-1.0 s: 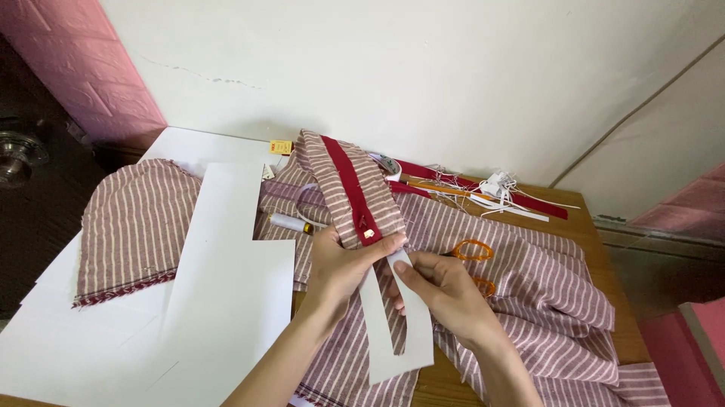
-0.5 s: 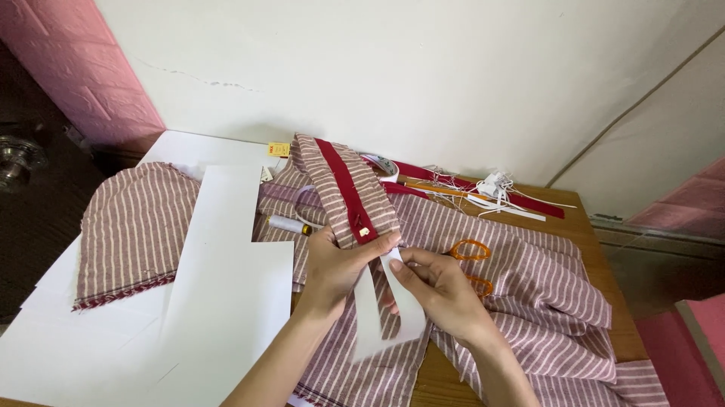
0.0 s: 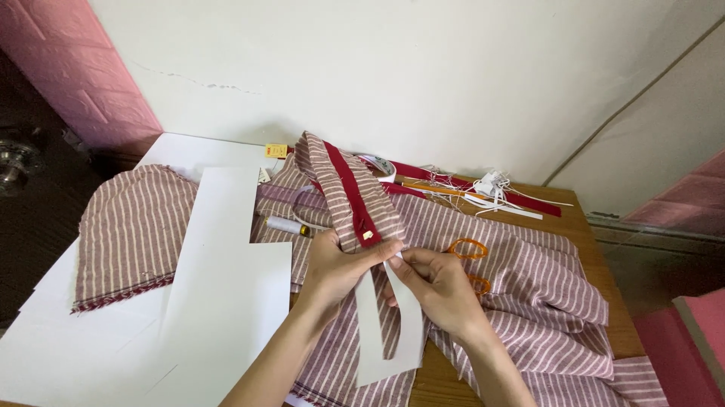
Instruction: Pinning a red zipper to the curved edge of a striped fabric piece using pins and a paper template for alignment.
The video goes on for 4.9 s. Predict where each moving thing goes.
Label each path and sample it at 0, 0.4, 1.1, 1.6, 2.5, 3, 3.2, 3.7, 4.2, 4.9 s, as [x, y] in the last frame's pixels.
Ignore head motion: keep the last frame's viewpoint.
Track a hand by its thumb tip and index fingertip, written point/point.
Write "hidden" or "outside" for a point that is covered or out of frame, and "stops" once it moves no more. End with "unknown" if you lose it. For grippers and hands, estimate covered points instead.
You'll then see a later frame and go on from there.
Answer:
striped fabric piece with red zipper and white paper template: [358, 203] [352, 202] [356, 202] [360, 203] [355, 202] [356, 203] [357, 203] [351, 200] [356, 202] [370, 217]
left hand: [397, 242]/[386, 237] [393, 237]/[385, 232] [393, 244]/[383, 235] [405, 245]/[387, 246] [406, 236]/[383, 240] [407, 236]/[385, 241] [407, 235]/[385, 242] [407, 233]/[383, 243] [406, 240]/[387, 245] [411, 270]/[387, 243]
right hand: [391, 266]/[381, 274] [390, 264]/[380, 279] [386, 268]/[377, 285] [384, 260]/[378, 277] [388, 260]/[377, 267] [390, 260]/[380, 269] [392, 259]/[384, 268] [382, 260]/[375, 264] [388, 259]/[379, 265] [400, 249]/[394, 242]

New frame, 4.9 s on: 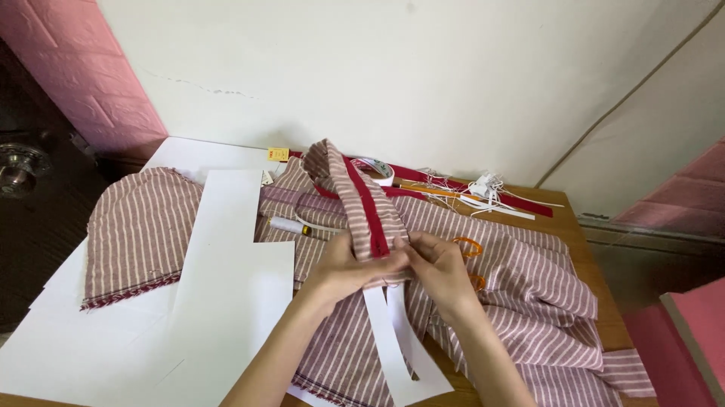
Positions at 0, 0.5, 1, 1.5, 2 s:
striped fabric piece with red zipper and white paper template: [372, 215] [356, 246] [378, 258] [416, 249] [423, 226]
left hand: [410, 264]/[388, 240] [359, 213]/[350, 197] [278, 162]/[291, 161] [233, 141]/[264, 148] [232, 179]/[172, 167]
right hand: [400, 246]/[394, 240] [388, 270]/[378, 266] [452, 287]/[448, 296] [485, 259]/[483, 270] [469, 230]/[455, 231]

